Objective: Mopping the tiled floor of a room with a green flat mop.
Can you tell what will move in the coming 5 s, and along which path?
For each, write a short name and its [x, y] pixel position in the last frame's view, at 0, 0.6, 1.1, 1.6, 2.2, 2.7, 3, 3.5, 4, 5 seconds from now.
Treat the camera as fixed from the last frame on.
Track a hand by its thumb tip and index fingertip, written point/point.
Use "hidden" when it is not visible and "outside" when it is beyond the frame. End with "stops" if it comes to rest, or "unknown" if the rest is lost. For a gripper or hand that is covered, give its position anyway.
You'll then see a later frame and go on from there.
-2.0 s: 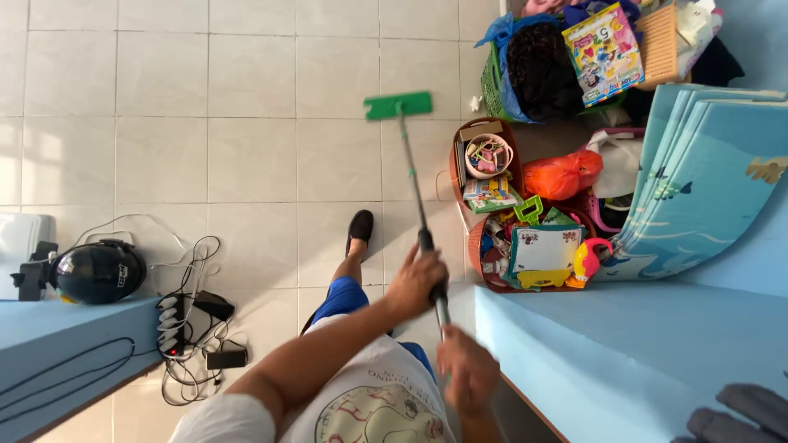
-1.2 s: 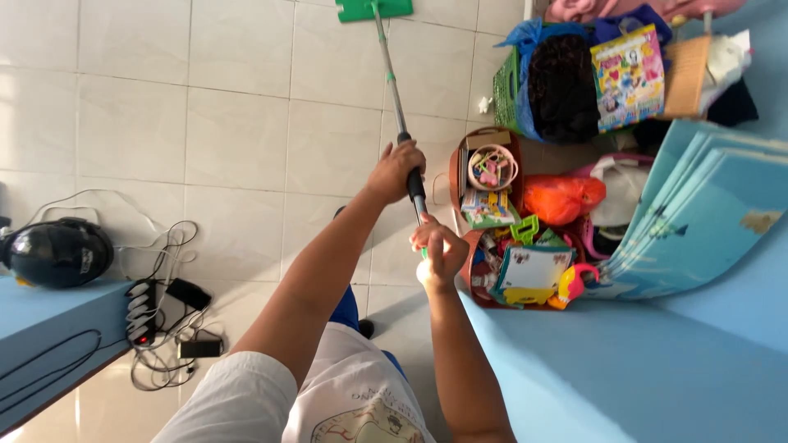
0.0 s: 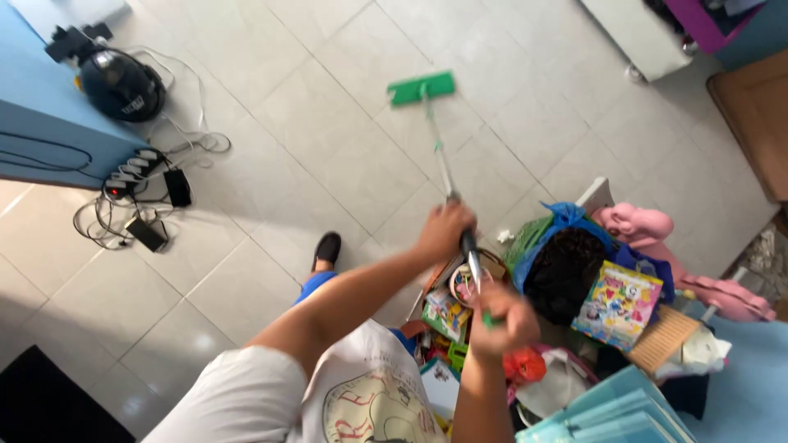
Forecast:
green flat mop with metal handle: [443, 166] [436, 88] outside outside outside [382, 129] [322, 183] [171, 300] [182, 290] [156, 257]
left hand: [477, 237]/[470, 228] [467, 149]/[460, 143] [462, 55]/[460, 50] outside outside [390, 115]/[388, 123] [342, 151]/[342, 157] [224, 257]/[221, 257] [242, 236]/[238, 238] [215, 202]/[215, 211]
right hand: [493, 295]/[503, 306] [564, 214]/[526, 214] [563, 43]/[533, 69] outside outside outside/[526, 19] [434, 51]/[440, 85] [233, 232]/[256, 233] [248, 194]/[270, 199] [225, 182]/[250, 175]

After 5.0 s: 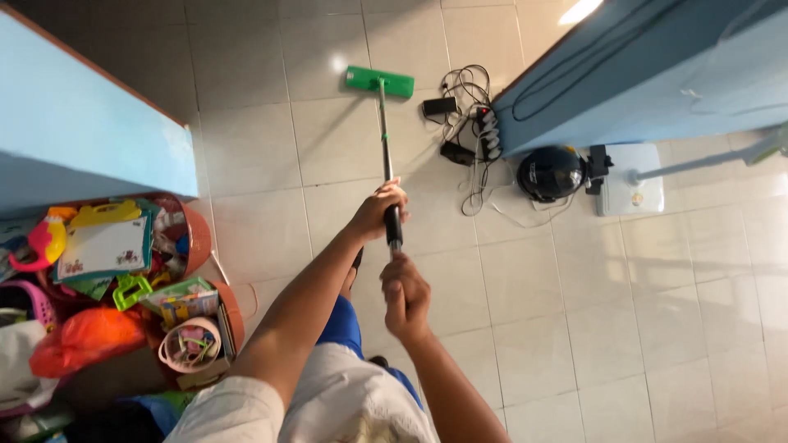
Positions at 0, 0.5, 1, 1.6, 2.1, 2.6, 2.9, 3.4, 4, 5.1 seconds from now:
green flat mop with metal handle: [387, 155] [394, 61] [393, 268] [295, 145] [267, 93] [364, 294] [315, 260] [351, 189] [393, 8] outside
left hand: [407, 213]/[400, 209] [416, 138]/[408, 129] [452, 331]/[440, 332] [340, 198]/[335, 197] [334, 150]/[326, 147] [443, 329]/[433, 323] [383, 286]/[374, 285] [401, 257]/[401, 251] [405, 104]/[408, 99] outside
right hand: [397, 276]/[392, 293] [405, 162]/[404, 175] outside [351, 256]/[355, 271] [348, 180]/[351, 198] [528, 427]/[553, 440] [438, 360]/[446, 376] [444, 338]/[444, 352] [394, 84]/[389, 103] outside

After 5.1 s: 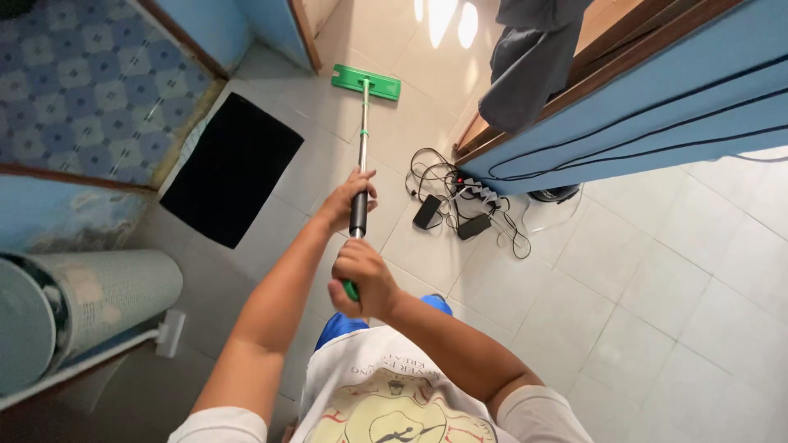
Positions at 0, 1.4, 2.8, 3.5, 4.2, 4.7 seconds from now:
green flat mop with metal handle: [363, 151] outside [408, 22] outside [400, 30] outside
left hand: [376, 203]/[372, 195] outside [372, 108]/[376, 92] outside [380, 120]/[382, 102] [376, 71]/[374, 54]
right hand: [334, 289]/[344, 285] outside [323, 95]/[331, 82] outside [387, 179]/[360, 168] [363, 47]/[343, 65]

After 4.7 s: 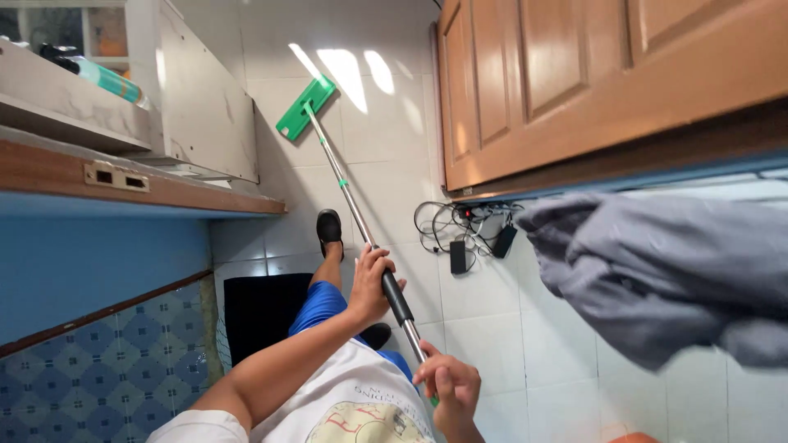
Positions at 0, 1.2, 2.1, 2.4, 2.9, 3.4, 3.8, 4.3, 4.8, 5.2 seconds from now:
green flat mop with metal handle: [356, 214] outside outside outside outside outside outside outside outside outside
left hand: [402, 282]/[391, 270] [383, 34]/[378, 20] outside outside outside outside outside outside outside outside
right hand: [440, 365]/[422, 374] outside outside outside outside outside outside outside outside outside

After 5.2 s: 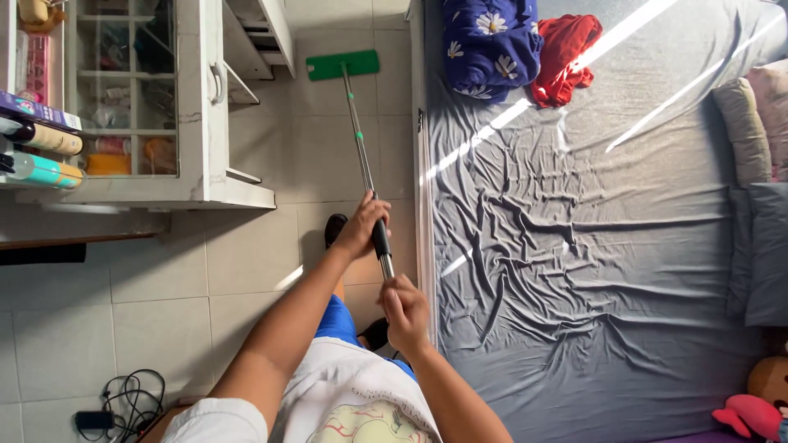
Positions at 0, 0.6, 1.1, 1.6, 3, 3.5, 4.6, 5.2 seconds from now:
green flat mop with metal handle: [366, 165] [327, 8] [340, 85] [344, 296] [264, 222] [358, 274] [345, 146] [341, 126]
left hand: [389, 231]/[383, 220] [345, 86]/[347, 70] [367, 170]/[362, 154] [371, 343]/[368, 338] [319, 244]/[309, 241] [391, 308]/[384, 301] [357, 216]/[353, 209] [337, 188]/[335, 173]
right hand: [388, 291]/[385, 311] [346, 91]/[341, 117] [363, 201]/[357, 223] outside [389, 310]/[374, 329] outside [353, 311]/[340, 308] [305, 254]/[292, 257]

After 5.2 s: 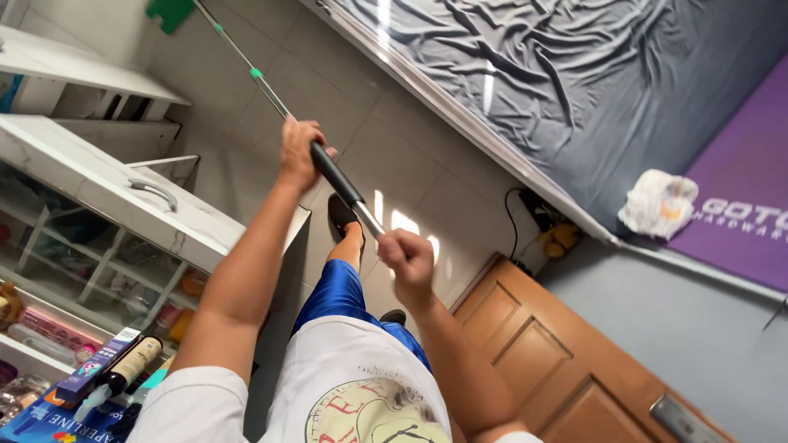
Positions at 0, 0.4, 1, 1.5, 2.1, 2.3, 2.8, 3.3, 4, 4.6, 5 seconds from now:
green flat mop with metal handle: [275, 100] [470, 302] [394, 300] [411, 385] outside outside [444, 424] outside outside outside outside
left hand: [335, 152]/[319, 142] [498, 342]/[499, 327] [415, 307]/[406, 302] [430, 430]/[434, 402] outside outside [403, 417]/[414, 416] outside outside outside outside
right hand: [387, 242]/[379, 252] outside outside/[488, 442] outside outside outside outside outside outside outside outside

